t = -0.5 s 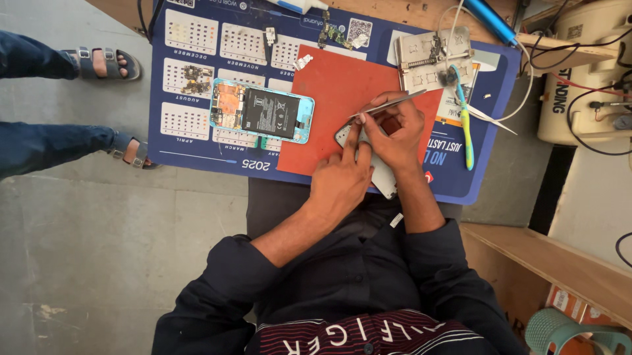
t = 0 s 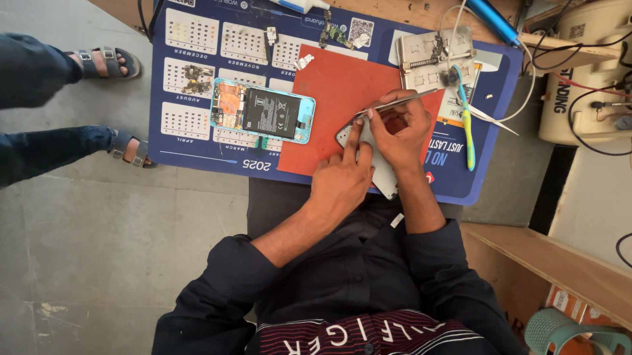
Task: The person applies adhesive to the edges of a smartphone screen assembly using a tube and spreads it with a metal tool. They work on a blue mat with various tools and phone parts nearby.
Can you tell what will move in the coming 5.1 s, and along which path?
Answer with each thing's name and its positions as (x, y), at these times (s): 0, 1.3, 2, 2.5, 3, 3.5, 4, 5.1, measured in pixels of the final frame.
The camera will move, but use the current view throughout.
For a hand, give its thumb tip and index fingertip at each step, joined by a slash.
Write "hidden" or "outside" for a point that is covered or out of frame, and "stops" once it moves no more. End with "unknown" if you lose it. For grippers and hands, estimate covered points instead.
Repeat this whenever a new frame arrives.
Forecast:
left hand: (368, 168)/(357, 149) (359, 159)/(359, 142) (353, 160)/(355, 139) stops

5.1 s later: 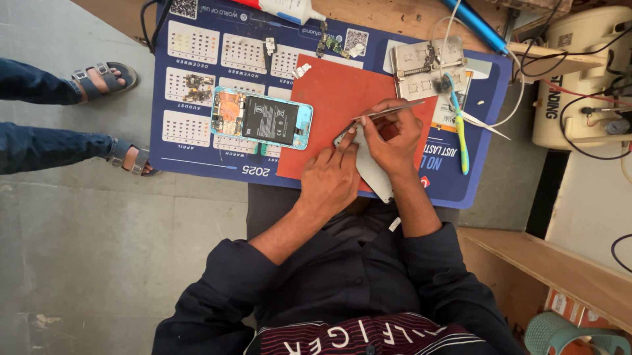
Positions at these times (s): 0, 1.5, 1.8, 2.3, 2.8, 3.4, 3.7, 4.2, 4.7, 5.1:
thin metal tool: (388, 110) (395, 138) (394, 138) (391, 139) (394, 139) (393, 141) (390, 144) (399, 141) (416, 124) (482, 178)
left hand: (351, 165)/(352, 143) (353, 159)/(355, 139) (352, 160)/(354, 139) (350, 158)/(353, 139) (350, 160)/(352, 142) (352, 166)/(362, 148) (348, 156)/(348, 135) (350, 157)/(351, 130) (359, 148)/(351, 117) (362, 138)/(352, 105)
right hand: (361, 109)/(375, 98) (372, 123)/(379, 125) (372, 122)/(379, 124) (369, 125)/(376, 127) (372, 123)/(380, 126) (372, 124)/(380, 129) (370, 126)/(379, 132) (378, 123)/(386, 127) (399, 91)/(407, 99) (456, 151)/(459, 145)

